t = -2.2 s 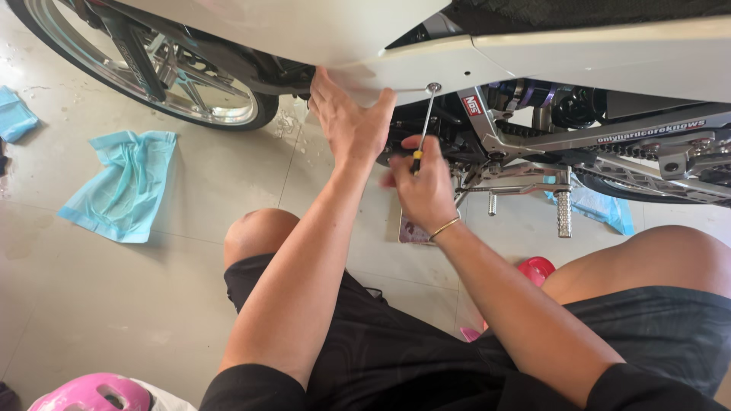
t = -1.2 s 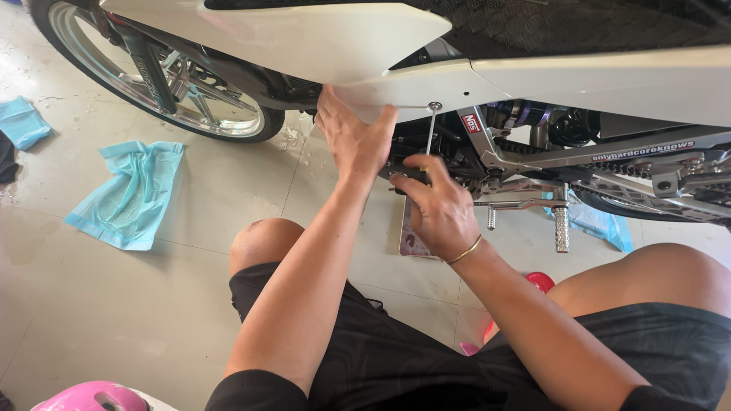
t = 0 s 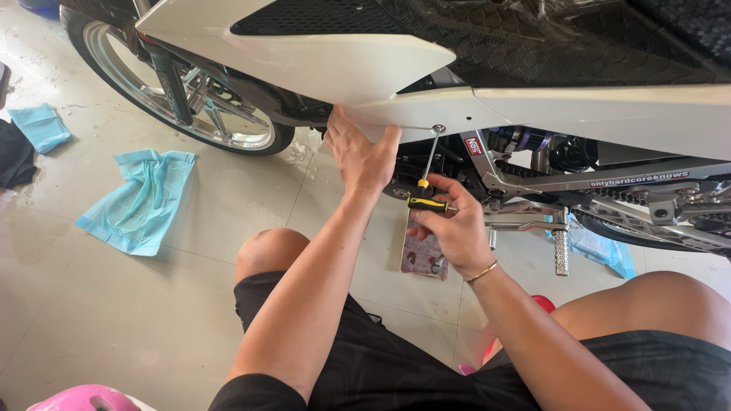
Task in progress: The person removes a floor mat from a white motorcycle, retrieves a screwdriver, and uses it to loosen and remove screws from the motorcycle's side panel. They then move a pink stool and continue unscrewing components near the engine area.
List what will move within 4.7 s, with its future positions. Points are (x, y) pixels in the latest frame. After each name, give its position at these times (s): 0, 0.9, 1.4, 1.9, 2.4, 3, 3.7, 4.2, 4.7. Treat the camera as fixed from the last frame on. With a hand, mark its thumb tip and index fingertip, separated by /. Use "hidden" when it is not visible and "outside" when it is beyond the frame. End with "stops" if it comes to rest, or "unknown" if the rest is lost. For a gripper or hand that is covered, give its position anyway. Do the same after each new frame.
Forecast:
yellow and black T-handle screwdriver: (424, 182) (431, 171) (427, 173) (430, 157) (422, 182) (428, 184) (426, 178) (428, 187) (424, 188)
right hand: (415, 212)/(422, 179) (415, 210)/(395, 195) (416, 217)/(391, 195) (422, 211)/(416, 194) (418, 215)/(421, 195) (418, 215)/(419, 176) (408, 227)/(395, 200) (423, 215)/(427, 190) (419, 217)/(412, 206)

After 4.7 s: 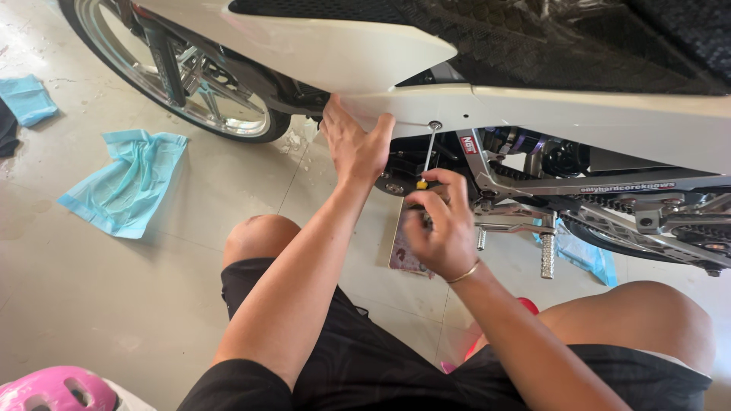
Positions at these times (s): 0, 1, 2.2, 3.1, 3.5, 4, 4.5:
yellow and black T-handle screwdriver: (423, 183) (425, 162) (431, 168) stops
right hand: (416, 212)/(410, 200) (398, 225)/(396, 202) (412, 217)/(385, 189) (414, 222)/(398, 197) (408, 213)/(395, 199) (424, 216)/(413, 206) (404, 223)/(413, 206)

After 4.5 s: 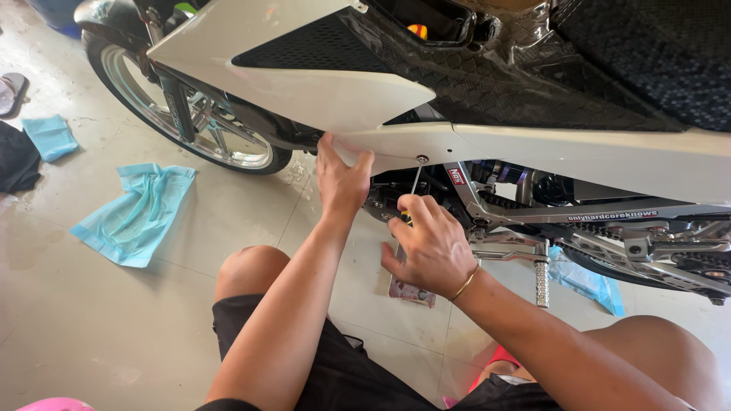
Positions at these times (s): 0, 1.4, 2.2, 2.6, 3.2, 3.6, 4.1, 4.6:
yellow and black T-handle screwdriver: (411, 196) (413, 199) (410, 207) (408, 206) (415, 206) (409, 206) (408, 209) (398, 229)
left hand: (368, 154)/(328, 133) (420, 186)/(412, 204) (415, 206)/(416, 222) (411, 202)/(408, 207) (417, 195)/(403, 211) (415, 208)/(404, 219) (405, 202)/(415, 210) (394, 221)/(402, 233)
right hand: (390, 247)/(398, 230) (403, 229)/(385, 218) (398, 229)/(416, 244) (400, 233)/(419, 232) (397, 223)/(412, 240) (398, 240)/(407, 235) (450, 179)/(421, 188) (431, 162)/(409, 165)

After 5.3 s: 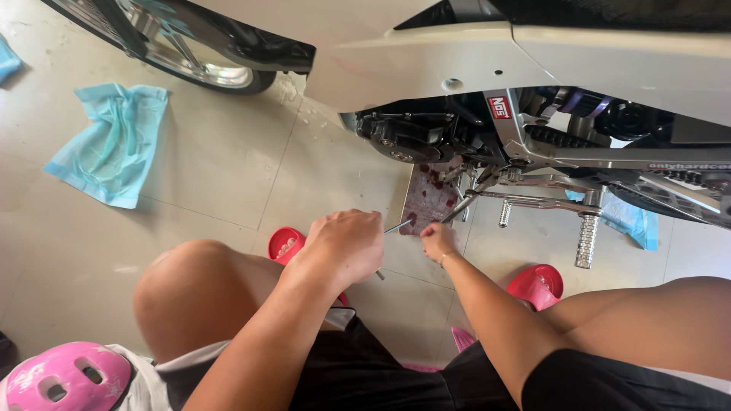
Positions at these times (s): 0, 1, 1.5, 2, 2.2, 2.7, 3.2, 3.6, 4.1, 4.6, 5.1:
yellow and black T-handle screwdriver: (387, 231) (366, 232) (362, 214) (358, 201) (358, 196) (356, 184) (352, 184) (353, 186) (352, 185) (355, 186) (359, 185)
left hand: (357, 252)/(360, 252) (342, 246)/(342, 245) (331, 226)/(332, 216) (360, 215)/(353, 211) (360, 211)/(354, 204) (347, 192)/(349, 186) (340, 190)/(344, 183) (339, 191)/(344, 184) (338, 192)/(344, 185) (337, 194)/(331, 186) (339, 197)/(336, 189)
right hand: (424, 237)/(423, 238) (421, 195)/(425, 184) (376, 220)/(377, 220) (357, 225)/(356, 217) (358, 220)/(356, 216) (351, 198)/(344, 204) (350, 194)/(349, 191) (352, 195)/(349, 191) (353, 194)/(350, 190) (355, 195)/(351, 191) (361, 196)/(355, 192)

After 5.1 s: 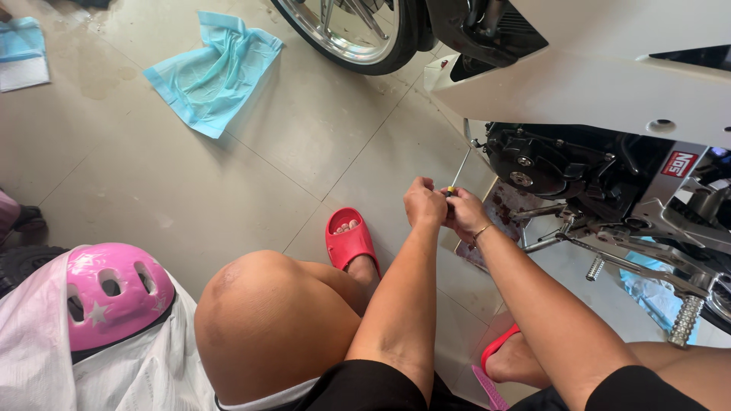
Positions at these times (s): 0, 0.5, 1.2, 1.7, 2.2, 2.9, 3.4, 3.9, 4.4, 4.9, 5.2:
yellow and black T-handle screwdriver: (451, 188) (448, 183) (445, 183) (441, 175) (438, 176) (444, 181) (443, 183) (443, 184) (448, 182) (445, 185) (457, 192)
left hand: (433, 192)/(429, 183) (438, 182)/(430, 183) (429, 176)/(421, 167) (425, 172)/(421, 163) (416, 171)/(423, 172) (418, 180)/(425, 193) (440, 189)/(437, 191) (432, 185)/(434, 194) (427, 186)/(424, 186) (436, 186)/(439, 185) (438, 185)/(441, 186)
right hand: (447, 199)/(441, 193) (444, 193)/(433, 182) (441, 186)/(433, 186) (432, 188)/(426, 201) (427, 179)/(419, 193) (430, 186)/(433, 204) (438, 194)/(446, 202) (441, 190)/(435, 199) (430, 186)/(451, 182) (463, 206)/(458, 200) (438, 212)/(443, 217)

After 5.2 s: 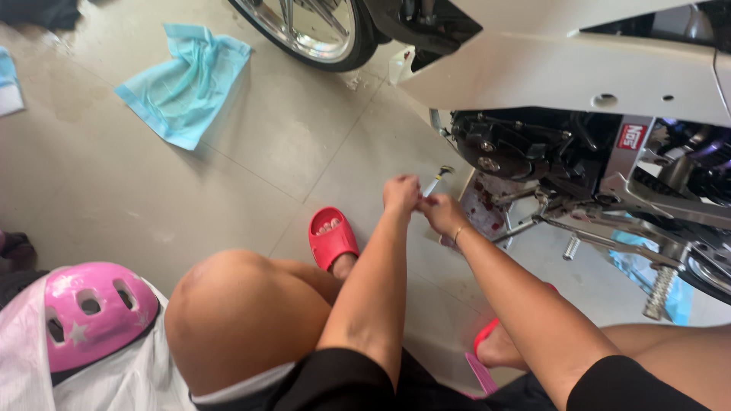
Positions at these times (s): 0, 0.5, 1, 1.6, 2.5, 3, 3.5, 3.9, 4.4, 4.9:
yellow and black T-handle screwdriver: (435, 183) (446, 170) hidden hidden (423, 186) (417, 175) stops
left hand: (416, 178)/(419, 179) (410, 213)/(408, 214) (412, 219)/(406, 221) (411, 220)/(406, 221) (408, 188)/(410, 179) (416, 183)/(403, 188) (414, 183)/(404, 193) (415, 183)/(405, 192) stops
right hand: (418, 205)/(425, 208) (444, 191)/(440, 182) (440, 182)/(437, 180) (439, 195)/(438, 195) (420, 183)/(417, 184) (420, 173)/(415, 174) stops

